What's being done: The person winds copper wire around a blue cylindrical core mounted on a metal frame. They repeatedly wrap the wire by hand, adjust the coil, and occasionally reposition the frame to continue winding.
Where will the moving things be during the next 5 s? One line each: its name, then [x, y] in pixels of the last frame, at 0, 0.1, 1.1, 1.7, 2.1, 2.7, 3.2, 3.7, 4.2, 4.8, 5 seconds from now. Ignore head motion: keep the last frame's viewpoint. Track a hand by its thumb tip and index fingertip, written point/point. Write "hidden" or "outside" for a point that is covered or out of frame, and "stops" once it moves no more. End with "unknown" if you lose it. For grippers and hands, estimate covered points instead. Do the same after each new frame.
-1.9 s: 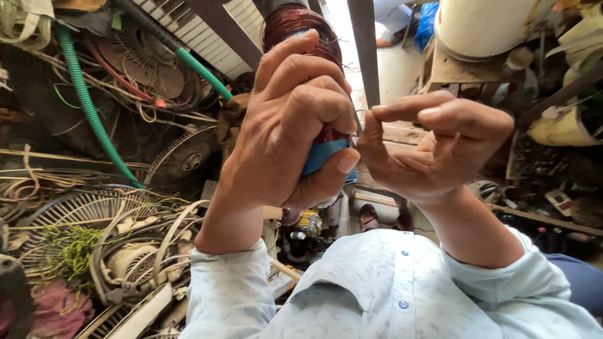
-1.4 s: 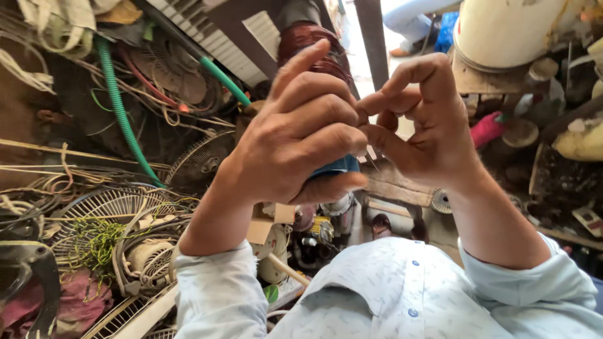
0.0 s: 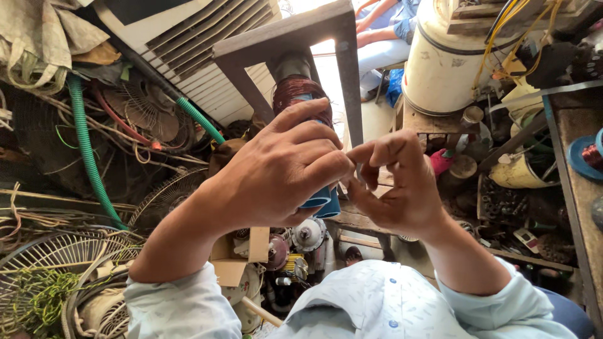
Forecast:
metal winding frame with blue pipes and copper coils: [298, 89] [298, 91] [298, 102] [297, 101] [298, 106] [299, 105] [299, 106] [297, 109] [296, 109] [294, 103] [291, 101]
left hand: [324, 190]/[345, 167] [331, 184]/[351, 164] [334, 186]/[351, 176] [326, 197]/[349, 175] [334, 192]/[352, 186] [341, 185]/[346, 190] [345, 194]/[341, 195] [347, 195]/[343, 193] [352, 183]/[347, 186] [353, 172]/[348, 181] [355, 174]/[347, 183]
right hand: [349, 176]/[378, 160] [348, 184]/[368, 167] [348, 191]/[359, 180] [351, 190]/[365, 175] [358, 192]/[365, 180] [351, 199]/[352, 195] [352, 193]/[361, 185] [358, 197]/[363, 192] [376, 183]/[380, 176] [365, 186]/[369, 179] [362, 185]/[374, 176]

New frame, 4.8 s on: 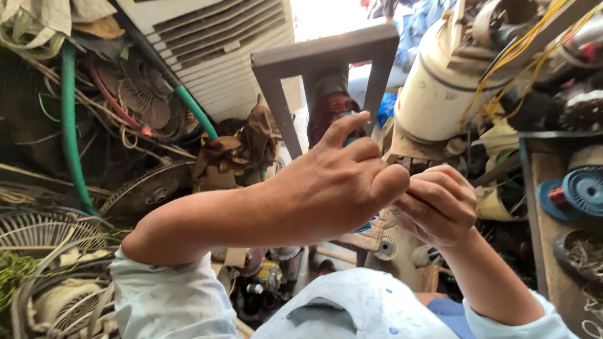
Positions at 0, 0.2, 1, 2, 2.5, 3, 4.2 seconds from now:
metal winding frame with blue pipes and copper coils: [332, 105] [329, 104] [323, 79] [345, 63] [329, 64] [344, 241] [330, 181]
left hand: [378, 180]/[376, 186] [380, 181]/[375, 188] [340, 237]/[378, 180] [287, 52]/[319, 18] [255, 95]/[287, 84] [284, 286]/[293, 266] [338, 195]/[326, 189]
right hand: [380, 195]/[386, 188] [378, 194]/[391, 186] [360, 215]/[380, 180] [459, 36]/[443, 14] outside [377, 137]/[338, 155] [342, 221]/[374, 194]

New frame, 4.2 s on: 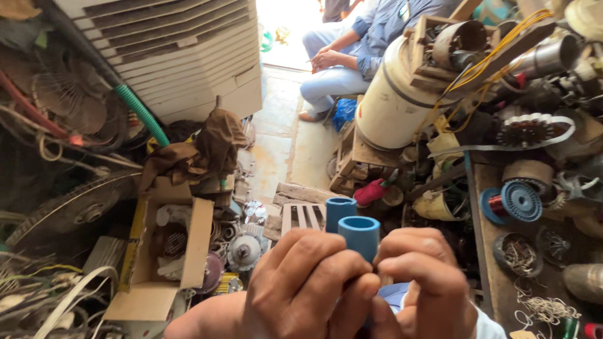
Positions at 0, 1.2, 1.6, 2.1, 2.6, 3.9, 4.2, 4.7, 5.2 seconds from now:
metal winding frame with blue pipes and copper coils: [356, 247] [345, 316] [348, 318] [349, 315] [320, 317] [337, 136] [336, 117] [355, 96] [352, 102]
left hand: [373, 271]/[361, 266] [290, 298]/[325, 244] [336, 313]/[337, 272] [353, 282]/[345, 271] [191, 257]/[188, 214] [321, 280]/[309, 255] [308, 280]/[294, 264] [311, 271]/[295, 255] [401, 318]/[424, 205]
right hand: [369, 293]/[404, 260] [403, 277]/[365, 242] [377, 325]/[381, 276] [367, 270]/[376, 265] [324, 308]/[311, 279] [411, 144]/[418, 125] [391, 117]/[406, 101] [408, 96]/[422, 81] [404, 106]/[425, 100]

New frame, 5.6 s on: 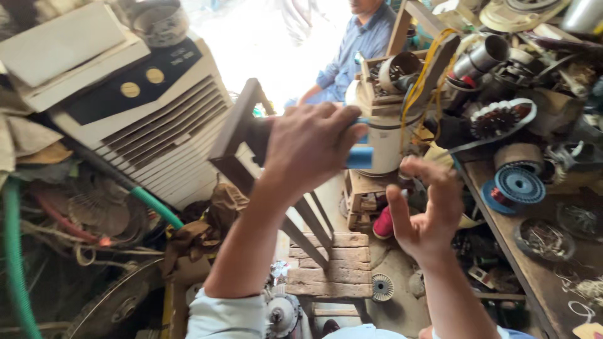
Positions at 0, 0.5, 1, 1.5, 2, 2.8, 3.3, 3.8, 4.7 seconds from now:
metal winding frame with blue pipes and copper coils: [259, 141] [260, 128] [272, 129] [279, 136] [347, 155] [275, 139] [291, 131] [315, 127] [322, 142]
left hand: [370, 126]/[357, 102] [366, 120]/[356, 121] [388, 144]/[380, 143] [392, 165]/[376, 156] [365, 175]/[365, 147] [393, 167]/[369, 148] [407, 157]/[386, 145] [438, 163]/[403, 148] [408, 187]/[430, 134]
right hand: [384, 180]/[405, 158] outside [405, 274]/[410, 261] outside/[466, 334] outside [464, 213]/[434, 207] [411, 203]/[387, 204] [418, 229]/[409, 224] [398, 188]/[394, 184]

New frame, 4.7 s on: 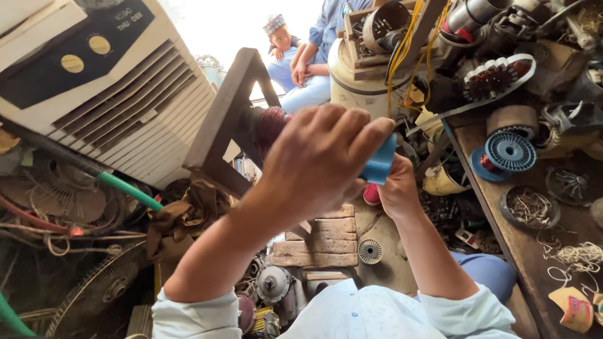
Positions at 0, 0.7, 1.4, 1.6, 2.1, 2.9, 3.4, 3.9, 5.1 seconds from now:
metal winding frame with blue pipes and copper coils: [264, 130] [257, 126] [248, 130] [242, 119] [257, 103] [249, 101] [246, 129] [335, 173] [249, 301]
left hand: [367, 175]/[386, 118] [373, 158]/[375, 113] [371, 173]/[377, 83] [371, 146]/[389, 76] [387, 112]/[389, 88] [367, 81]/[376, 27] [176, 210]/[146, 188] [269, 198]/[269, 175] [252, 333]/[237, 291]
right hand: [368, 169]/[364, 163] [411, 276]/[414, 267] [385, 142]/[378, 138] [374, 173]/[375, 175] [369, 144]/[374, 153] [422, 151]/[451, 138] [287, 60]/[291, 68] [337, 85]/[328, 102] [264, 320]/[292, 279]

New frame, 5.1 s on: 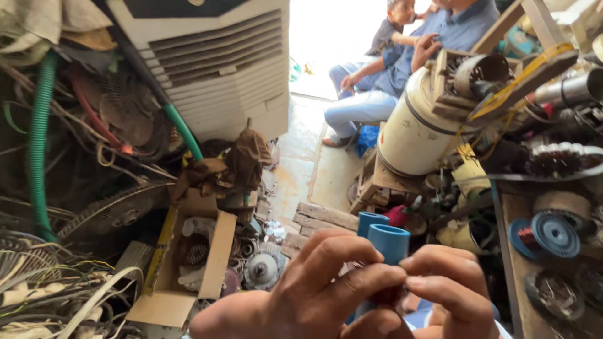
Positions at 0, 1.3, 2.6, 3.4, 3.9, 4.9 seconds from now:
metal winding frame with blue pipes and copper coils: [382, 282] [376, 292] [368, 280] [366, 299] [360, 302] [305, 138]
left hand: [395, 313]/[389, 268] [316, 270]/[353, 238] [313, 238]/[315, 226] [325, 253]/[326, 243] [305, 253]/[305, 244] [359, 292]/[343, 245]
right hand: [377, 305]/[428, 278] [426, 275]/[392, 235] [379, 296]/[355, 251] [381, 307]/[357, 271] [367, 303]/[360, 271] [342, 95]/[363, 106]

